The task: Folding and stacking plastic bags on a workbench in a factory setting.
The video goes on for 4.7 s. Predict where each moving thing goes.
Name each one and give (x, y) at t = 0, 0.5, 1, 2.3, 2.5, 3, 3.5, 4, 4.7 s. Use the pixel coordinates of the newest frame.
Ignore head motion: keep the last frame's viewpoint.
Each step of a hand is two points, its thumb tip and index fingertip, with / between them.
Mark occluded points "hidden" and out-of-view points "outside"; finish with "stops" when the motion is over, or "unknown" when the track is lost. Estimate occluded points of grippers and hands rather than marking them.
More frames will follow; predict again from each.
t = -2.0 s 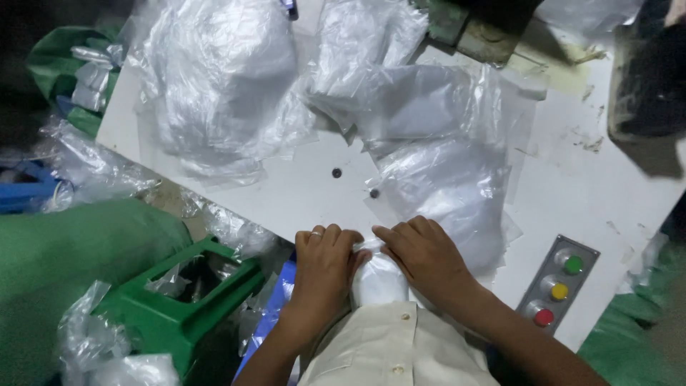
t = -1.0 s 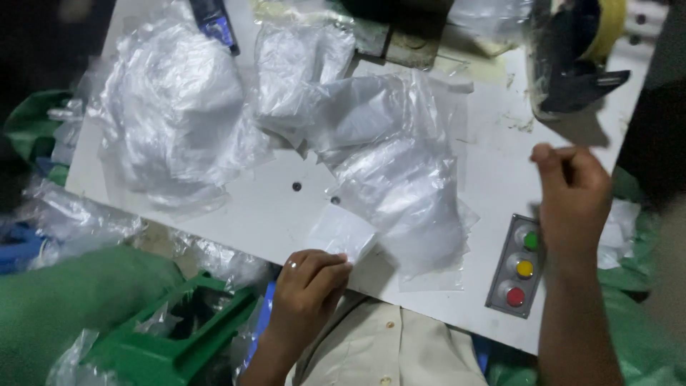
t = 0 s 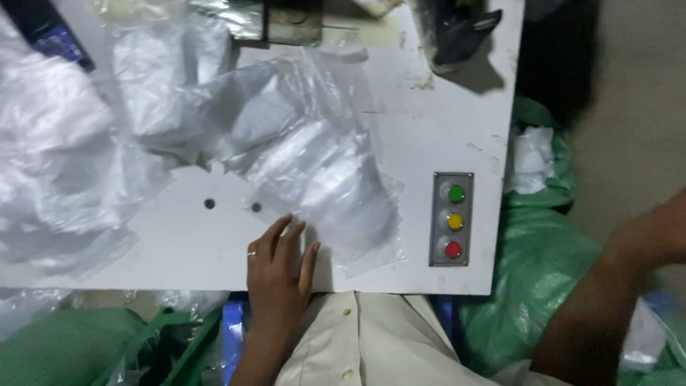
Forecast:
stack of clear plastic bags: (330, 195) (330, 195) (312, 200) (354, 303) (364, 226) (366, 218) (350, 234) (330, 232) (352, 222)
single clear outer bag: hidden hidden hidden hidden hidden hidden (175, 198) (297, 204) (340, 215)
left hand: (314, 245)/(301, 224) (322, 223)/(313, 203) (307, 191)/(253, 176) (325, 286)/(310, 320) (313, 270)/(276, 232) (104, 194)/(77, 195) (233, 217)/(220, 227) (295, 202)/(304, 221) (396, 249)/(384, 244)
right hand: (676, 164)/(680, 181) (361, 193)/(388, 143) (316, 204)/(338, 162) (357, 352)/(337, 290) (360, 251)/(367, 230) (338, 243)/(345, 216) (341, 246)/(345, 223) (357, 255)/(322, 216) (373, 262)/(367, 262)

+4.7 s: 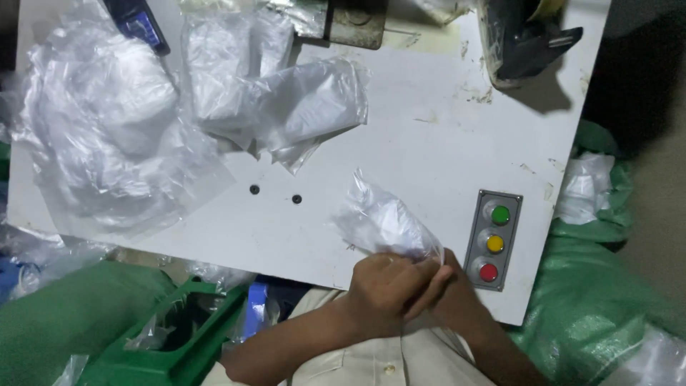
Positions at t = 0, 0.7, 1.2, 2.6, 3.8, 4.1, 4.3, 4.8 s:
stack of clear plastic bags: (394, 227) (394, 210) (391, 264) (395, 193) hidden hidden hidden hidden
single clear outer bag: (386, 220) (394, 210) (391, 264) (395, 193) hidden hidden hidden hidden
clear pouch filled with folded bags: (311, 102) (311, 102) (311, 102) (311, 102) (381, 195) (378, 190) (371, 185) (370, 220)
left hand: (442, 265)/(430, 258) (392, 203)/(395, 173) (391, 238)/(378, 231) (409, 228)/(410, 229) (382, 174)/(352, 178) (381, 181)/(360, 159) (366, 176)/(364, 167) (359, 201)/(355, 197)
right hand: (409, 271)/(403, 270) (401, 221)/(411, 183) (399, 249)/(398, 228) (526, 123)/(530, 150) (554, 209)/(574, 198) (365, 278)/(370, 213) (354, 268)/(362, 214) (369, 273)/(362, 229)

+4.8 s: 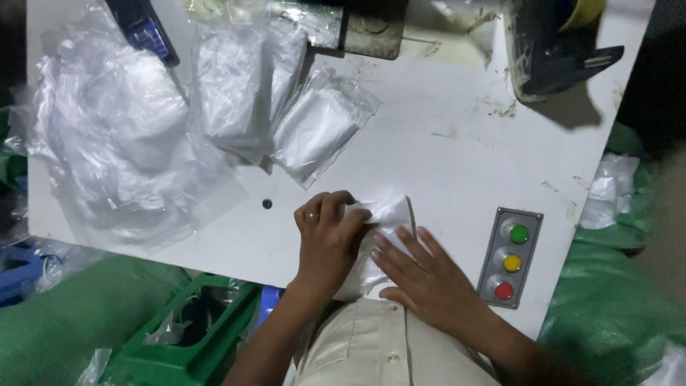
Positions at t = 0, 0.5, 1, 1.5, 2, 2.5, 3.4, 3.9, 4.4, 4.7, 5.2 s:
clear pouch filled with folded bags: (379, 236) (375, 275) (388, 230) (381, 223) (386, 210) (403, 207) hidden hidden hidden hidden hidden
stack of clear plastic bags: outside outside outside outside outside outside outside outside (470, 49) (469, 175) (505, 260)
stack of clear plastic bags: outside outside outside outside outside outside outside outside outside (338, 174) (350, 220)
left hand: (368, 222)/(365, 218) (366, 250)/(359, 245) (370, 250)/(360, 260) (387, 243)/(384, 243) (397, 235)/(394, 237) (428, 230)/(424, 235) outside/(149, 2) outside (248, 90)/(222, 68) (326, 199)/(297, 142) (469, 252)/(505, 240)
right hand: (379, 292)/(372, 251) (391, 265)/(386, 247) (654, 26)/(673, 30) (614, 2)/(626, 10) (606, 92)/(605, 97) (441, 220)/(444, 233) (510, 107)/(506, 78) outside (475, 95)/(528, 87) (475, 201)/(499, 184) (483, 261)/(497, 239)

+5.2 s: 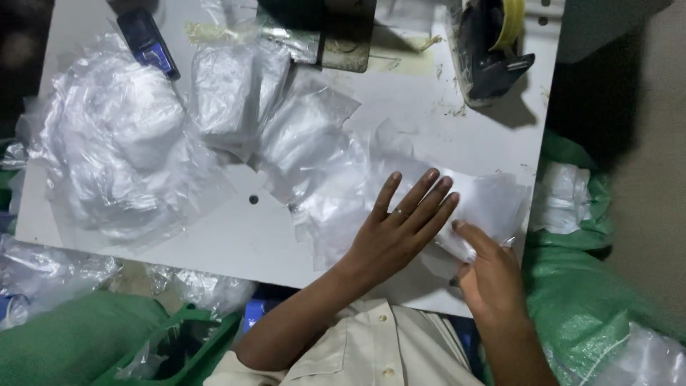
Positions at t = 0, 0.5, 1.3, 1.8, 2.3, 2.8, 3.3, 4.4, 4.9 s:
stack of clear plastic bags: (461, 206) (442, 247) (458, 220) (423, 314) (387, 317) (358, 249) (415, 256) (400, 241) (382, 241)
single clear outer bag: hidden hidden hidden hidden hidden hidden hidden (345, 248) (350, 231)
left hand: (434, 212)/(460, 194) (444, 244)/(438, 241) (421, 156)/(469, 180) (380, 345)/(373, 347) (371, 326)/(366, 307) (361, 243)/(371, 252) (216, 206)/(213, 209) (319, 230)/(331, 243) (385, 254)/(373, 247)
right hand: (447, 221)/(459, 207) (465, 218)/(457, 199) (495, 202)/(497, 184) (430, 335)/(424, 308) (425, 308)/(393, 293) (383, 279)/(391, 251) (413, 254)/(416, 235) (391, 243)/(401, 234) (390, 251)/(380, 231)

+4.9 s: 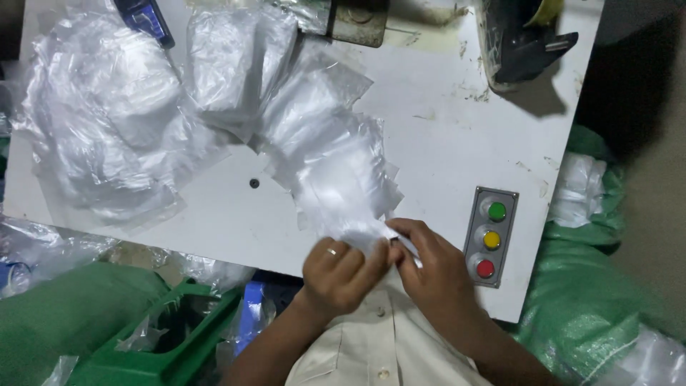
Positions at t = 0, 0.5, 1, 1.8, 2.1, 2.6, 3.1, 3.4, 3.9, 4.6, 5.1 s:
stack of clear plastic bags: (394, 238) (386, 221) (450, 210) (431, 205) (419, 253) (416, 253) (434, 182) (421, 167) (420, 165) (425, 218) (538, 209)
single clear outer bag: (359, 225) (378, 210) (450, 210) (431, 205) (419, 253) (416, 253) (434, 182) (421, 167) (420, 165) (425, 218) (538, 209)
left hand: (397, 252)/(385, 244) (400, 228)/(398, 225) (441, 240)/(435, 213) (415, 202)/(427, 191) (422, 231)/(411, 226) (407, 218)/(403, 216) (423, 219)/(413, 217) (424, 194)/(423, 201) (445, 199)/(436, 205) (415, 209)/(422, 185) (409, 229)/(410, 198)
right hand: (401, 247)/(391, 225) (390, 271)/(385, 231) (504, 219)/(503, 197) (421, 264)/(425, 241) (431, 249)/(436, 234) (429, 244)/(436, 234) (553, 84)/(568, 83) (561, 6)/(567, 34) (480, 178)/(472, 200) (429, 206)/(437, 220) (538, 215)/(554, 223)

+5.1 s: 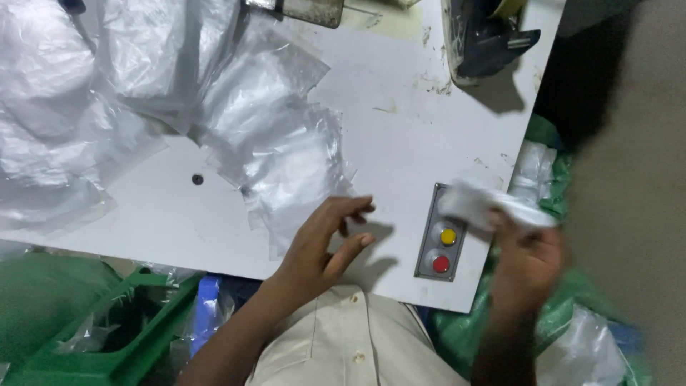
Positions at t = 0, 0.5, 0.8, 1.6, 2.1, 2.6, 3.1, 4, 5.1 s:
stack of clear plastic bags: (298, 177) (298, 177) (303, 179) (353, 282) (365, 203) (371, 215) (366, 219) (326, 231) (337, 192)
single clear outer bag: hidden hidden hidden hidden hidden hidden hidden (309, 217) (332, 194)
left hand: (369, 237)/(370, 203) (198, 212)/(191, 192) (290, 191)/(258, 190) (340, 269)/(308, 310) (336, 270)/(324, 264) (308, 260)/(318, 206) (68, 123)/(84, 143) (308, 197)/(315, 215) (349, 227)/(350, 191)
right hand: (498, 215)/(513, 223) (501, 184)/(508, 183) (312, 225)/(342, 166) (351, 322)/(358, 309) (383, 210)/(367, 190) (331, 240)/(329, 201) (353, 238)/(350, 204) (345, 262)/(321, 220) (351, 216)/(371, 202)

